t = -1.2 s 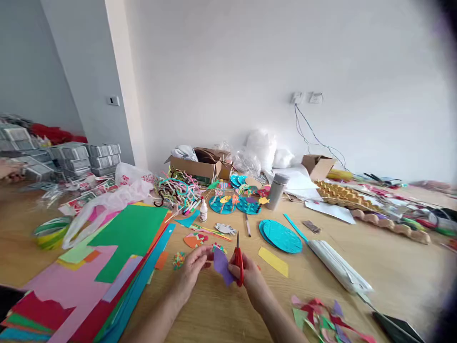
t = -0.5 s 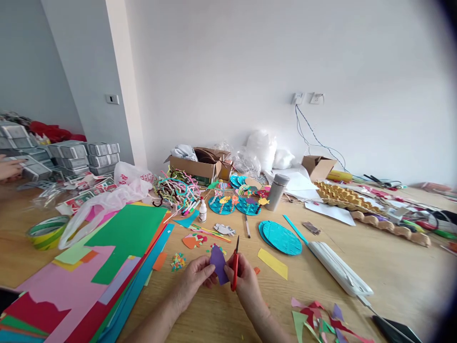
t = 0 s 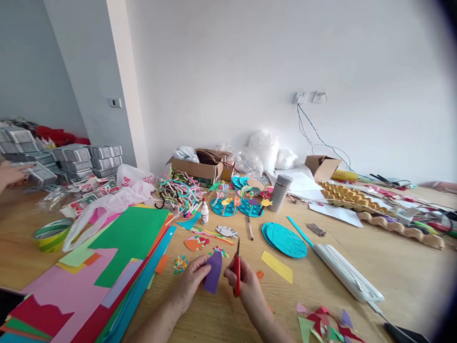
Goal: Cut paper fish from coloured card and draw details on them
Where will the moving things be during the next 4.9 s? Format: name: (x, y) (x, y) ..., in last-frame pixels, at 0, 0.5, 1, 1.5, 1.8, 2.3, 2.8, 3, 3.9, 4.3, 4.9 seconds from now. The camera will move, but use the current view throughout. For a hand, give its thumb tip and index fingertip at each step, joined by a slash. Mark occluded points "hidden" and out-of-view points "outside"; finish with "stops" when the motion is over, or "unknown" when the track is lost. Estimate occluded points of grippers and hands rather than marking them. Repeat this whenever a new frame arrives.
purple card piece: (213, 272) (216, 291) (218, 298) (213, 304) (213, 304) (213, 304) (213, 304) (213, 304) (213, 304) (215, 304) (221, 287)
red-handled scissors: (237, 266) (236, 266) (243, 273) (245, 281) (242, 282) (236, 271) (236, 271) (236, 271) (243, 281) (236, 278) (241, 269)
left hand: (213, 264)/(214, 271) (221, 287)/(218, 282) (218, 298)/(227, 290) (195, 275)/(194, 274) (147, 236)/(146, 226) (167, 231)/(167, 231) (178, 230)/(183, 234) (180, 234)/(186, 238) (199, 304)/(203, 283) (204, 306)/(209, 300) (211, 298)/(223, 288)
right hand: (223, 269)/(230, 273) (227, 266)/(230, 275) (249, 278)/(247, 281) (253, 280)/(251, 284) (247, 271)/(242, 277) (241, 276)/(234, 283) (241, 275)/(235, 282) (240, 275)/(234, 281) (255, 282)/(248, 279) (241, 284)/(237, 287) (229, 284)/(235, 276)

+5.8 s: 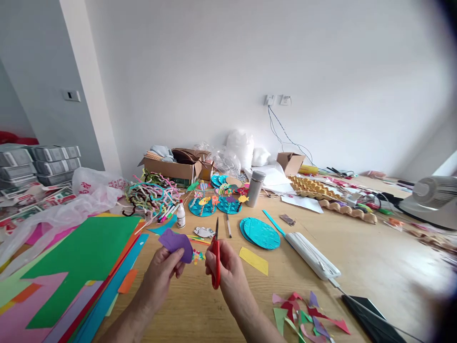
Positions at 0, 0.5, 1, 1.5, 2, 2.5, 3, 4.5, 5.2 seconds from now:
purple card piece: (176, 244) (182, 246) (167, 246) (169, 248) (184, 268) (166, 255) (163, 255) (172, 259) (172, 260)
red-handled scissors: (216, 252) (214, 253) (193, 282) (212, 263) (211, 261) (198, 279) (191, 285) (194, 282) (194, 281)
left hand: (187, 247)/(178, 262) (191, 250)/(181, 262) (176, 248)/(163, 266) (182, 253)/(168, 275) (196, 268)/(194, 283) (179, 251)/(164, 268) (177, 251)/(164, 271) (185, 256)/(174, 280) (185, 259)/(174, 278)
right hand: (201, 251)/(206, 255) (199, 257)/(202, 257) (188, 287)/(190, 298) (204, 259)/(203, 275) (196, 272)/(203, 267) (190, 278)/(193, 293) (183, 284)/(185, 302) (185, 277)/(185, 298) (187, 284)/(188, 299)

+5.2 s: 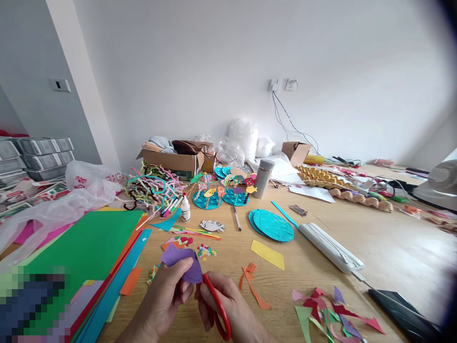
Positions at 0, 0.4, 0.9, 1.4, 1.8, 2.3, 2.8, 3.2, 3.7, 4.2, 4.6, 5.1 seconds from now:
right hand: (199, 286)/(201, 303) (197, 282)/(198, 301) (196, 282)/(198, 303) (196, 281)/(198, 303) (196, 282)/(200, 304) (197, 285)/(200, 303) (197, 285)/(202, 302) (196, 284)/(202, 302) (199, 286)/(204, 302) (199, 283)/(203, 302) (204, 277)/(197, 298) (204, 279)/(197, 301)

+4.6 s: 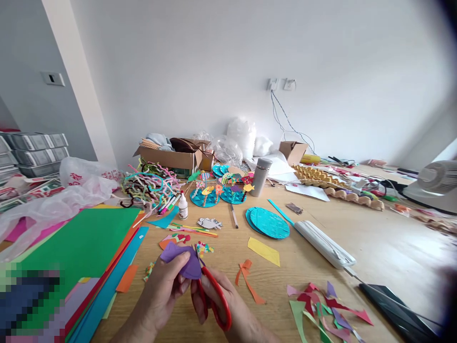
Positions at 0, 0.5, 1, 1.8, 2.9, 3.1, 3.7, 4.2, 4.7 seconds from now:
left hand: (193, 252)/(180, 270) (196, 253)/(185, 269) (198, 253)/(186, 273) (196, 254)/(187, 270) (195, 254)/(190, 263) (196, 256)/(189, 263) (197, 255)/(192, 257) (194, 255)/(190, 261) (194, 256)/(189, 263)

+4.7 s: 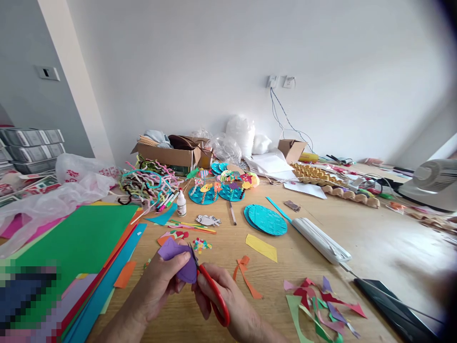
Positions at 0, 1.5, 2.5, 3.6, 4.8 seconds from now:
purple card piece: (179, 259) (175, 260) (173, 252) (180, 233) (183, 238)
left hand: (192, 251)/(187, 259) (189, 252)/(183, 258) (184, 247)/(179, 253) (188, 240)/(181, 255) (186, 242)/(174, 261)
right hand: (194, 270)/(196, 293) (190, 275)/(195, 297) (191, 280)/(198, 296) (193, 269)/(198, 293) (187, 276)/(193, 300)

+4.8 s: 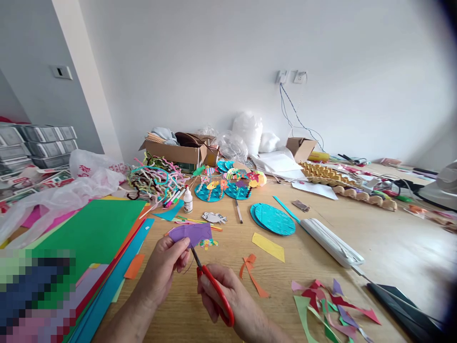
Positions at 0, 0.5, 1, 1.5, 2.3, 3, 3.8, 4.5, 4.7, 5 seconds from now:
purple card piece: (191, 233) (191, 234) (191, 234) (191, 235) (192, 236) (192, 239) (191, 235) (190, 244) stops
left hand: (194, 237)/(182, 256) (194, 237)/(182, 256) (194, 237)/(182, 257) (195, 238)/(183, 256) (191, 236)/(180, 255) (189, 238)/(179, 256) (192, 234)/(190, 233) (200, 242)/(200, 243) (197, 240)/(196, 243) (197, 239)/(196, 240)
right hand: (195, 271)/(201, 294) (195, 273)/(202, 296) (195, 272)/(202, 296) (195, 273)/(202, 295) (196, 281)/(202, 298) (196, 285)/(204, 299) (194, 273)/(202, 293) (211, 263)/(203, 285) (207, 265)/(202, 287) (209, 265)/(203, 289)

